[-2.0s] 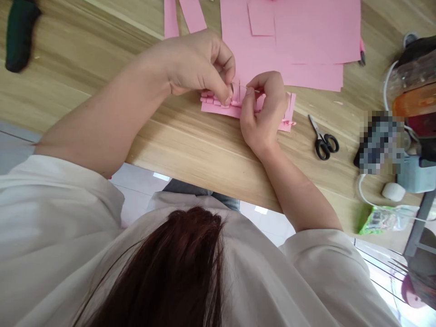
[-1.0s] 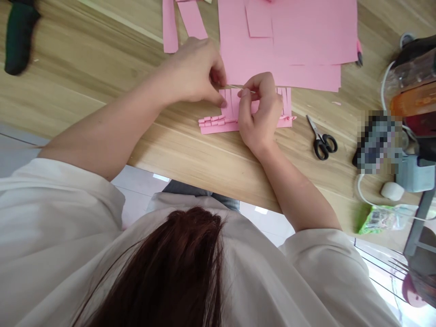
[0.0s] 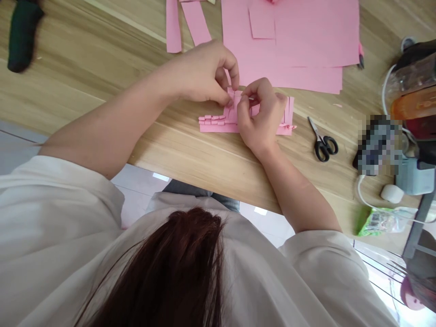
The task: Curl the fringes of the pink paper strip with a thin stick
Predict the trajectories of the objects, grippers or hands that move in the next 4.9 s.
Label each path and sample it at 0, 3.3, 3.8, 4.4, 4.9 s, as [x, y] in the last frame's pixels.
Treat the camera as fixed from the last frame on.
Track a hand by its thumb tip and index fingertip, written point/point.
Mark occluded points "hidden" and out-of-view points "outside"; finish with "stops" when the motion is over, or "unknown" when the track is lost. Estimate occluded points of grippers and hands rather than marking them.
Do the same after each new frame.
left hand: [227, 107]/[234, 95] [228, 92]/[233, 95] [227, 93]/[234, 96] [222, 98]/[226, 95] [223, 96]/[224, 93]

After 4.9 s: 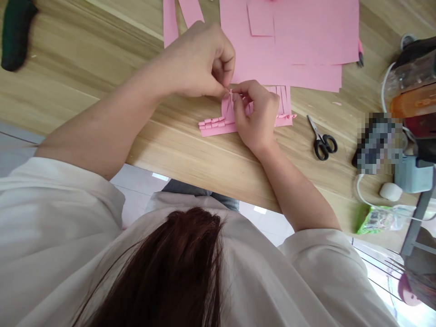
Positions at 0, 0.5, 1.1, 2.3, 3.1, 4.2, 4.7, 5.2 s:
thin wooden stick: [238, 93] [240, 92] [239, 91] [236, 97] [238, 97] [236, 100] stops
left hand: [222, 94]/[223, 92] [219, 91]/[226, 94] [220, 93]/[224, 91] [217, 94]/[213, 88] [222, 94]/[220, 88] [220, 99]/[217, 87] [219, 101]/[219, 91] [221, 100]/[220, 90]
right hand: [227, 92]/[229, 97] [230, 90]/[231, 98] [229, 90]/[230, 98] [224, 96]/[223, 97] [224, 93]/[228, 100] [225, 97]/[228, 103] [222, 99]/[228, 107] [226, 102]/[230, 108]

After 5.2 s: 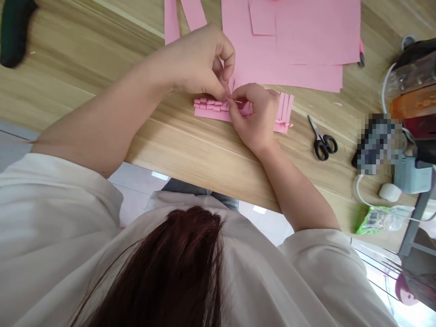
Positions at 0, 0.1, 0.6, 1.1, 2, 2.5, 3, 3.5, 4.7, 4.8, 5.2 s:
thin wooden stick: [236, 101] [236, 102] [235, 107] [236, 109] [241, 111] [236, 95] [241, 93] stops
left hand: [222, 99]/[221, 89] [220, 99]/[220, 89] [212, 104]/[217, 94] [211, 113]/[216, 103] [216, 99]/[219, 96] [230, 102]/[233, 87] [233, 85]/[242, 72] [230, 97]/[236, 71] [226, 97]/[233, 85] [228, 96]/[234, 85] [223, 96]/[232, 85]
right hand: [227, 101]/[230, 107] [225, 102]/[231, 107] [228, 107]/[239, 113] [227, 109]/[238, 114] [228, 105]/[238, 112] [233, 98]/[234, 102] [236, 95]/[234, 96] stops

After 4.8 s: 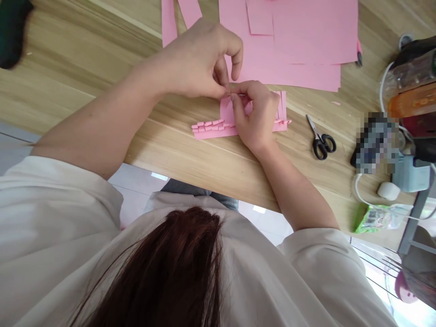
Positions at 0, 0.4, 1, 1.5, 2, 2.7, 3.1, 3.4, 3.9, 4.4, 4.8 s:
left hand: [226, 96]/[232, 85] [222, 96]/[230, 85] [224, 94]/[232, 85] [223, 95]/[230, 82] [219, 97]/[222, 87] [222, 95]/[221, 91] [219, 97]/[221, 90] [218, 99]/[220, 91] [216, 100]/[219, 92] [221, 98]/[223, 89] [222, 92]/[225, 87]
right hand: [235, 96]/[229, 99] [236, 94]/[230, 97] [234, 95]/[230, 97] [230, 93]/[227, 97] [232, 96]/[226, 97] [230, 96]/[225, 97] [215, 112]/[218, 92] [232, 96]/[222, 94] [218, 111]/[220, 90] [214, 111]/[219, 88] [211, 120]/[218, 87]

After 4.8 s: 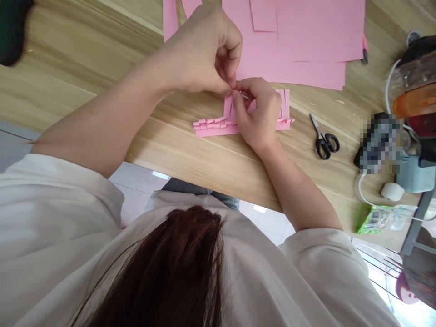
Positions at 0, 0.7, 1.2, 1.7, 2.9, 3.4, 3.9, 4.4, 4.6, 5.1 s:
pink fringed paper strip: [243, 114] [246, 112] [249, 112] [257, 125] [262, 130] stops
thin wooden stick: [242, 94] [248, 93] [244, 95] [250, 106] [252, 109] stops
left hand: [224, 89]/[227, 84] [236, 90]/[238, 81] [230, 90]/[237, 89] [233, 101]/[240, 104] [240, 105]/[240, 111] [242, 108]/[239, 113] [242, 106]/[240, 114] [243, 108]/[240, 117] [245, 108]/[239, 118] [243, 108]/[241, 114]
right hand: [212, 118]/[220, 85] [242, 88]/[234, 88] [241, 94]/[232, 90] [252, 106]/[241, 105] [254, 108]/[245, 114] [256, 111]/[241, 112] [253, 108]/[242, 113] stops

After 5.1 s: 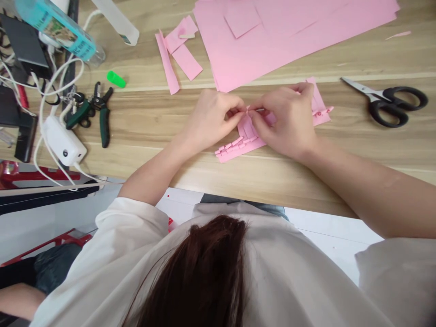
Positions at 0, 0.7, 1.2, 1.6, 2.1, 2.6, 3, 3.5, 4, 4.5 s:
thin wooden stick: [255, 109] [256, 109] [256, 109] [256, 108] [256, 108] [258, 108] [257, 109] [255, 113] [252, 115] [252, 118]
left hand: [243, 114]/[245, 118] [241, 112]/[245, 117] [244, 112]/[244, 116] [242, 113]/[244, 116] [241, 111]/[242, 116] [237, 109]/[243, 115] [241, 112]/[243, 117] [245, 111]/[241, 116] [249, 118]/[237, 119] [247, 121]/[233, 117]
right hand: [253, 111]/[247, 119] [253, 113]/[248, 117] [249, 111]/[248, 118] [249, 109]/[248, 117] [248, 111]/[249, 117] [252, 112]/[249, 119] [250, 110]/[248, 118] [249, 114]/[245, 120] [249, 117]/[242, 121] [245, 121]/[241, 124]

